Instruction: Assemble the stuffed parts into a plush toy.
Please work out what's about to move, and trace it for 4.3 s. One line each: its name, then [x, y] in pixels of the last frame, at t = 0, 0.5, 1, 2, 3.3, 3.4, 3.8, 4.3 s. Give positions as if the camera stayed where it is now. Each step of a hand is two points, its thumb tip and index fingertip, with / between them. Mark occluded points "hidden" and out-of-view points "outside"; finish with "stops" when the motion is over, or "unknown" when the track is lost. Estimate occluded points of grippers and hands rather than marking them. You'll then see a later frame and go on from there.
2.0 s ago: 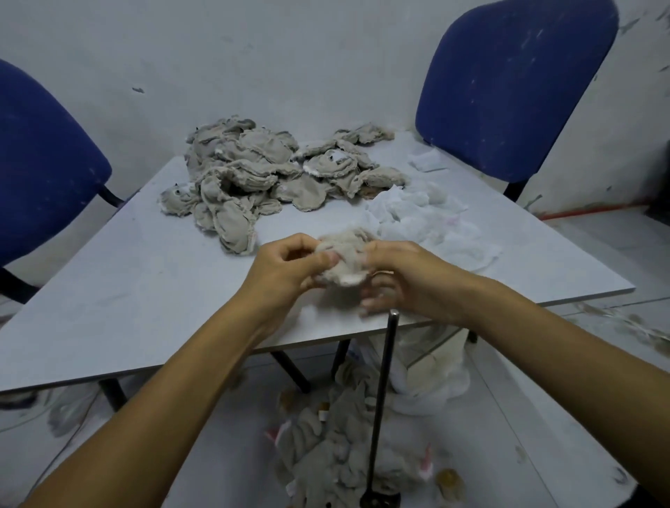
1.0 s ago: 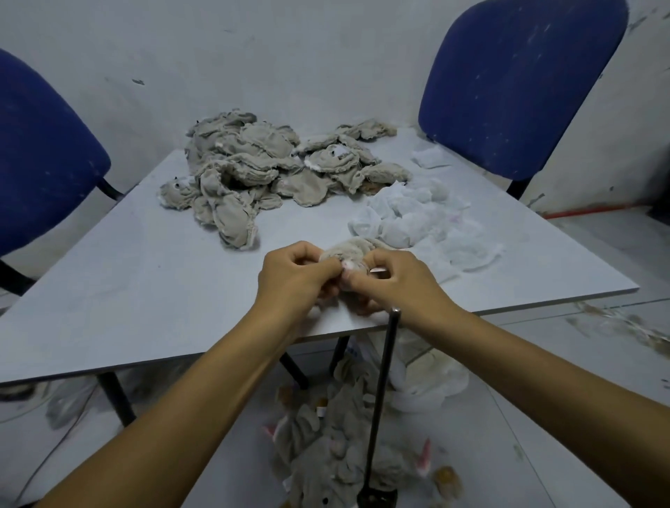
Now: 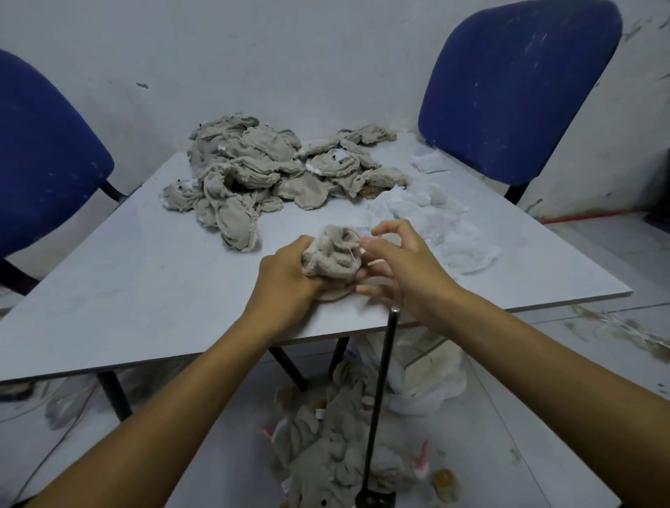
grey plush elephant with pink hat: [334, 260] [339, 258] [333, 253] [343, 243] [351, 255] [354, 258] [367, 258] [368, 304]
left hand: [349, 281]/[333, 255] [340, 275]/[347, 271] [322, 269]/[313, 283] [339, 260]/[329, 258] [345, 222]/[343, 229] [342, 235]/[349, 231] [346, 257]/[324, 215] [361, 282]/[352, 273]
right hand: [357, 239]/[367, 237] [352, 244]/[358, 234] [385, 227]/[383, 225] [346, 239]/[356, 234] [350, 243]/[367, 231] [350, 253]/[369, 239] [383, 237]/[379, 226] [378, 282]/[389, 253]

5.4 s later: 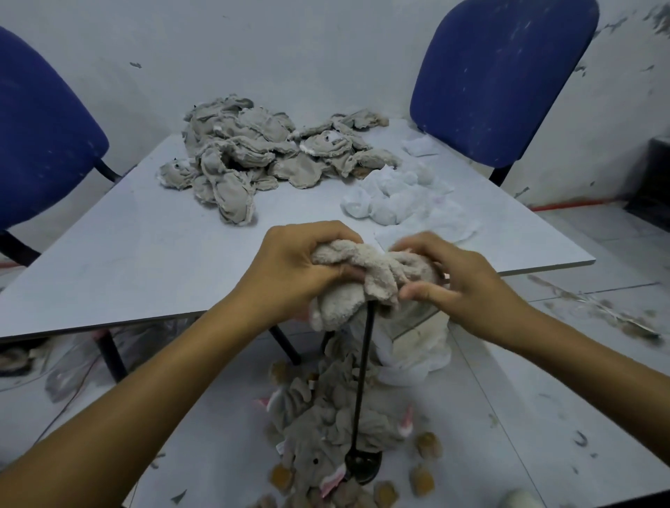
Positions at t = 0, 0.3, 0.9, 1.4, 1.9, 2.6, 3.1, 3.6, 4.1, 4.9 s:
grey plush elephant with pink hat: [368, 277] [378, 296] [379, 292] [377, 299] [374, 285] [372, 295] [369, 298] [361, 295] [372, 310] [337, 243]
left hand: [367, 277]/[364, 253] [360, 323]/[360, 299] [380, 295]/[382, 266] [377, 285]/[382, 300] [370, 299]/[371, 288] [364, 283]/[359, 272] [371, 287]/[359, 276] [337, 307]/[329, 293] [364, 311]/[349, 305] [312, 223]/[318, 221]
right hand: [392, 293]/[390, 258] [385, 292]/[384, 268] [396, 284]/[393, 272] [384, 293]/[398, 303] [389, 254]/[394, 237] [375, 308]/[378, 281] [375, 302]/[391, 286] [377, 296]/[377, 268] [364, 332]/[369, 318] [402, 254]/[379, 221]

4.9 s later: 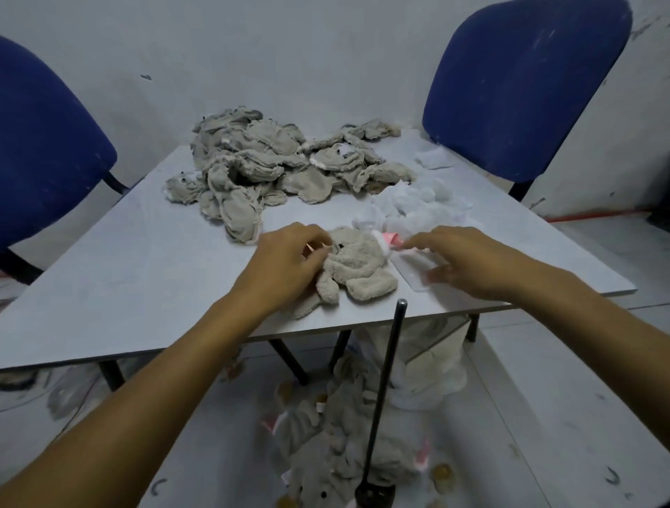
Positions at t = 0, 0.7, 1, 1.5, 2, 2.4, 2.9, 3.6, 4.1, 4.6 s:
grey plush elephant with pink hat: [351, 268] [370, 266] [359, 289] [349, 280] [358, 284] [356, 281] [352, 280] [360, 275] [354, 274] [368, 283]
small white stuffing pouch: [417, 268] [418, 199] [378, 233] [362, 260] [377, 265] [368, 266] hidden hidden hidden hidden
left hand: [324, 246]/[331, 243] [359, 251]/[350, 255] [362, 246]/[358, 254] [339, 246]/[345, 252] [350, 245]/[355, 253] [346, 247]/[351, 256] [347, 250]/[349, 262] [353, 259]/[355, 235] [343, 257]/[352, 217] [356, 258]/[348, 249]
right hand: [422, 280]/[395, 243] [408, 197]/[426, 193] [375, 248]/[376, 220] [354, 266]/[358, 266] [360, 257]/[359, 255] [359, 267]/[350, 244] [369, 288]/[333, 222] [370, 268]/[369, 220] [368, 266]/[359, 234] [382, 258]/[376, 197]

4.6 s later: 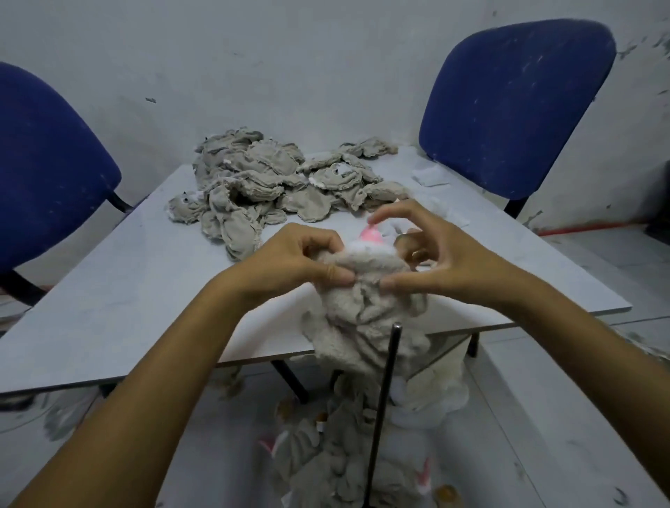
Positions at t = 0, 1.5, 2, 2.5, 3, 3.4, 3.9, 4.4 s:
grey plush elephant with pink hat: [364, 304] [353, 464] stops
grey plush elephant with pink hat: [240, 230] [225, 219] [336, 259] [351, 288] [337, 311] [373, 304] [357, 302] [376, 316]
left hand: [352, 280]/[344, 271] [265, 266]/[253, 245] [320, 220]/[339, 212] [334, 252]/[334, 247] [330, 238]/[328, 228] [381, 300]/[379, 270] [380, 304]/[391, 300] [368, 325]/[371, 311]
right hand: [377, 280]/[371, 221] [361, 307]/[368, 315] [356, 276]/[358, 218] [376, 254]/[357, 236] [347, 323]/[342, 294] [376, 271]/[385, 283] [366, 302]/[380, 307] [378, 333]/[391, 325]

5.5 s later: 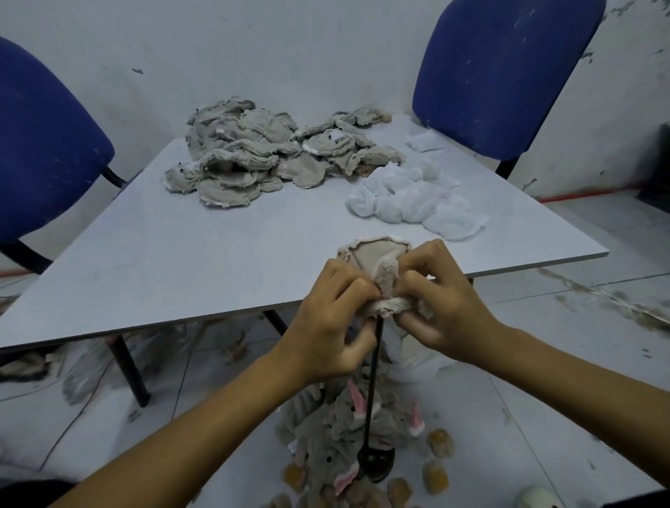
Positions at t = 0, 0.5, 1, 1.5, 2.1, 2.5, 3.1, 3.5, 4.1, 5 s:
grey plush elephant with pink hat: [379, 278] [383, 278] [381, 202] [363, 246] [392, 259] [384, 216] [380, 297] [392, 226] [377, 219] [359, 229]
left hand: [366, 312]/[370, 301] [364, 303]/[360, 301] [377, 231]/[370, 216] [356, 230]/[349, 225] [375, 263]/[375, 266] [375, 232]/[358, 248] [350, 333]/[355, 323] [383, 265]/[370, 254] [384, 211]/[372, 217] [354, 208]/[351, 212]
right hand: [393, 289]/[398, 289] [398, 306]/[399, 297] [386, 227]/[402, 221] [362, 249]/[375, 252] [388, 249]/[408, 246] [396, 254]/[403, 243] [403, 337]/[388, 324] [401, 277]/[405, 255] [383, 209]/[392, 216] [368, 221]/[378, 231]

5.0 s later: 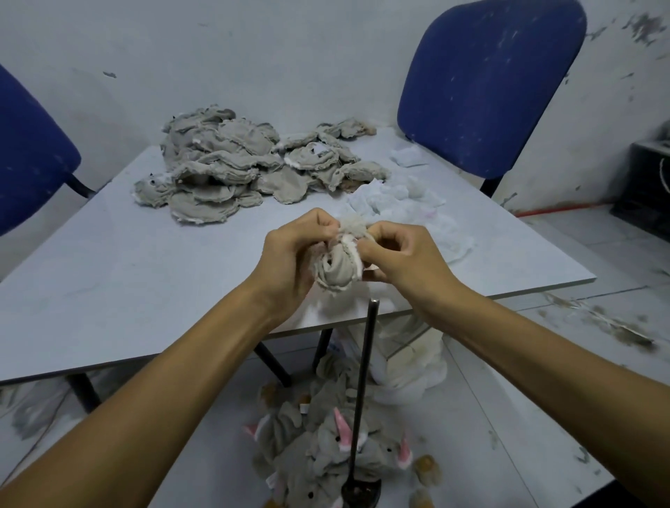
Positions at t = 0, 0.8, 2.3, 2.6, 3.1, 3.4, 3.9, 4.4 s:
grey plush elephant with pink hat: [341, 258] [342, 259] [349, 249] [329, 255] [324, 247] [305, 230] [327, 271] [311, 291]
left hand: [336, 235]/[332, 239] [335, 265]/[326, 260] [353, 263]/[341, 269] [340, 278]/[335, 250] [321, 264]/[324, 261] [257, 244]/[262, 240] [301, 295]/[318, 247] [321, 265]/[315, 242]
right hand: [350, 247]/[362, 259] [342, 267]/[353, 274] [365, 262]/[377, 258] [350, 252]/[357, 244] [347, 251]/[345, 243] [389, 229]/[383, 209] [350, 248]/[348, 238] [348, 276]/[333, 273]

